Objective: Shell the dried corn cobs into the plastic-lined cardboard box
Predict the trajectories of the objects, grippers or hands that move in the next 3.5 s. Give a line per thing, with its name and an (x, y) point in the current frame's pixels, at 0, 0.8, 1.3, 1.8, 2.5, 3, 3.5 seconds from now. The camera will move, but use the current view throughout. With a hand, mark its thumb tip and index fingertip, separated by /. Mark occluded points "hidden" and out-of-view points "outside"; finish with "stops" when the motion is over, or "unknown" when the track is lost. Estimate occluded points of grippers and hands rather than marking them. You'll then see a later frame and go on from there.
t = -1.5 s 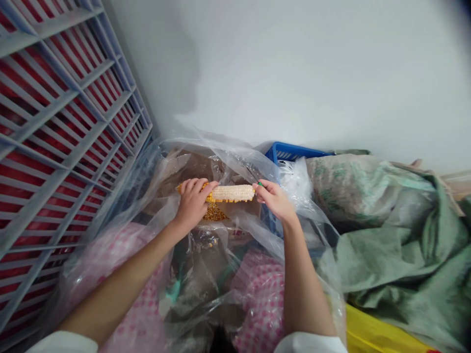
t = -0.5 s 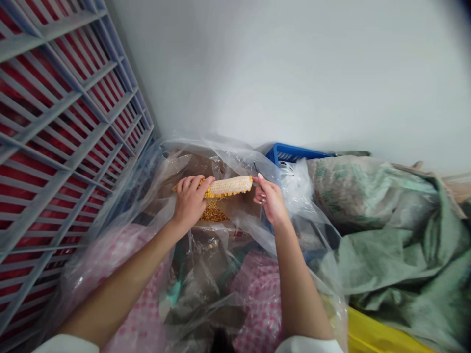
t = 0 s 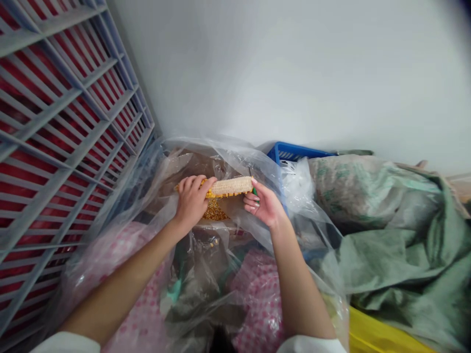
partly shelled corn cob: (216, 187) (218, 187) (217, 190) (215, 189) (226, 187) (224, 194) (225, 199)
green-handled screwdriver: (254, 189) (255, 189) (254, 196) (257, 189) (260, 179) hidden hidden
left hand: (203, 196)/(215, 181) (204, 196)/(216, 182) (204, 197)/(218, 185) (202, 195)/(216, 184) (226, 207)/(219, 189) (229, 195)/(227, 192) (224, 191)/(229, 194)

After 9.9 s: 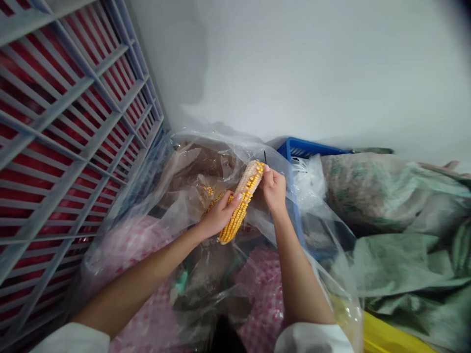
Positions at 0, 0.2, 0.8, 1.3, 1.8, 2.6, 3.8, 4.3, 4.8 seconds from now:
partly shelled corn cob: (241, 201) (240, 199) (242, 198) (243, 197) (239, 201) (226, 210) (228, 206) stops
green-handled screwdriver: (266, 166) (270, 170) (273, 167) (275, 167) (276, 170) hidden (272, 183) (271, 182) (275, 177)
right hand: (267, 165)/(264, 181) (275, 162)/(264, 177) (269, 164)/(271, 180) (272, 168)/(274, 182) (267, 173)/(272, 179) (260, 194)/(268, 198) (265, 180)/(259, 177) (265, 179)/(258, 176) (269, 175)/(259, 175)

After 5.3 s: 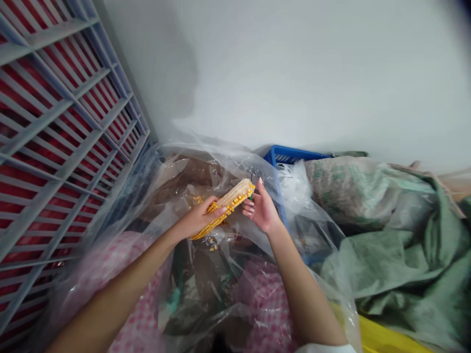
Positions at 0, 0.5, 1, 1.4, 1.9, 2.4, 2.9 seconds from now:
green-handled screwdriver: (251, 197) (254, 198) (255, 192) (256, 184) (256, 185) (239, 205) (235, 205)
left hand: (225, 209)/(222, 209) (226, 208)/(226, 212) (227, 210)/(224, 211) (227, 211)/(224, 212) (228, 212)/(227, 215) (221, 199)/(224, 203) (209, 192)/(221, 203)
right hand: (259, 179)/(251, 196) (257, 185)/(252, 196) (256, 182)/(252, 196) (252, 185)/(253, 197) (255, 186)/(254, 199) (240, 192)/(235, 203) (236, 193)/(225, 202)

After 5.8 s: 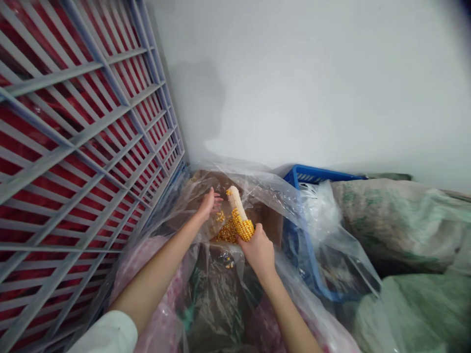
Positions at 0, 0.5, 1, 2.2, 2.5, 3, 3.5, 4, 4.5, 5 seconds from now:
partly shelled corn cob: (241, 216) (228, 220) (237, 220) (238, 220) (246, 220) (245, 221) (248, 227) (246, 220) (245, 218) (242, 218)
left hand: (213, 188)/(221, 194) (206, 186)/(223, 191) (217, 183)/(223, 190) (221, 177)/(227, 191) (228, 185)/(231, 181) (222, 195)/(227, 182) (223, 201)/(229, 188) (223, 189)/(231, 180) (223, 185)/(233, 177) (220, 179)/(229, 177)
right hand: (242, 235)/(252, 233) (232, 241)/(240, 238) (239, 240)/(249, 236) (237, 243)/(245, 239) (243, 241)/(245, 234) (238, 250)/(248, 234) (237, 253)/(248, 236) (236, 248)/(248, 235) (237, 249)/(248, 237) (234, 248)/(246, 239)

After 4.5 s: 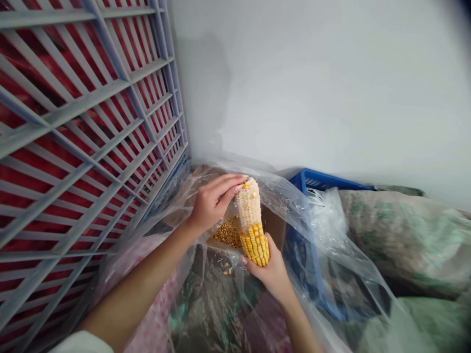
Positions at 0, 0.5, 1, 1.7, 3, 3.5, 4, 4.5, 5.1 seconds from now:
partly shelled corn cob: (252, 225) (249, 225) (248, 221) (256, 216) (239, 222) (234, 225) (238, 222) (257, 218) (258, 217)
left hand: (236, 189)/(248, 180) (232, 181)/(243, 179) (232, 179)/(235, 172) (242, 188)/(247, 200) (220, 195)/(235, 202) (219, 206)/(233, 212) (223, 202)/(239, 207) (258, 209)/(260, 210) (257, 204)/(261, 208)
right hand: (242, 260)/(255, 247) (239, 259)/(252, 248) (244, 251)/(258, 243) (249, 242)/(264, 240) (245, 246)/(253, 243) (241, 248)/(248, 244) (238, 244)/(250, 242) (253, 240)/(255, 235) (250, 240)/(256, 232)

